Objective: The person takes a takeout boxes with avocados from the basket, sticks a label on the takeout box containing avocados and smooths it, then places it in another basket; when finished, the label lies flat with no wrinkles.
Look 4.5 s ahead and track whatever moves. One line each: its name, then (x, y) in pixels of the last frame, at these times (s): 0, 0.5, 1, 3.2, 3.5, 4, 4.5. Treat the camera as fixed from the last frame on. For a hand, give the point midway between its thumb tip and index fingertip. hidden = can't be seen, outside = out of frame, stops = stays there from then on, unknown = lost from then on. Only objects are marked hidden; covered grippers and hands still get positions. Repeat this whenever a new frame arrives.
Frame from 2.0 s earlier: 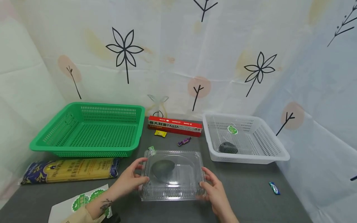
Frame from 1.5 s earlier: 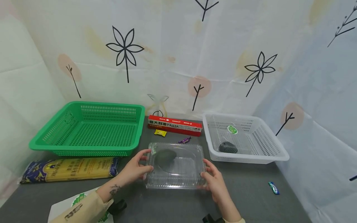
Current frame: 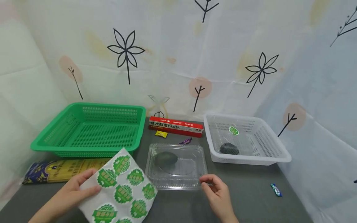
white sheet of green stickers: (119, 191) (163, 169) (166, 175) (94, 198) stops
round green label sticker: hidden hidden hidden (196, 166) (190, 163) (177, 163) (174, 157)
left hand: (100, 184) (140, 172) (151, 178) unknown
right hand: (198, 182) (172, 188) (166, 180) (197, 172) (192, 167) (179, 167) (178, 164)

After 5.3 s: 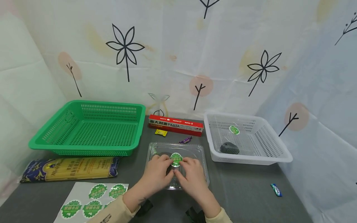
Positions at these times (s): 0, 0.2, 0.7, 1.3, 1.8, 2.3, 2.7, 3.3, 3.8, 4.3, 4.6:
clear plastic takeout box with avocado: (176, 165) (176, 165) (176, 165) (176, 165) (175, 166) (176, 165) (174, 170) (175, 175) stops
left hand: (171, 167) (171, 167) (169, 166) (152, 176) (146, 172) (149, 166) (139, 157) (110, 160) (96, 147) (99, 145) (99, 145)
right hand: (173, 167) (171, 166) (172, 166) (193, 168) (203, 163) (199, 167) (189, 185) (211, 184) (211, 172) (194, 171) (188, 172)

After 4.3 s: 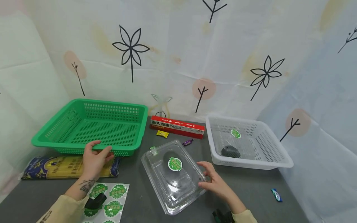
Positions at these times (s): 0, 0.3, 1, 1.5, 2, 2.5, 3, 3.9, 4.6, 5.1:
clear plastic takeout box with avocado: (175, 176) (174, 176) (172, 175) (180, 165) (212, 141) (257, 133) (279, 139) (269, 142) stops
round green label sticker: (175, 164) (174, 164) (172, 162) (180, 151) (214, 128) (258, 118) (281, 127) (268, 131) stops
right hand: (195, 173) (189, 174) (190, 174) (201, 162) (230, 143) (273, 133) (296, 141) (286, 141) (276, 142) (277, 141)

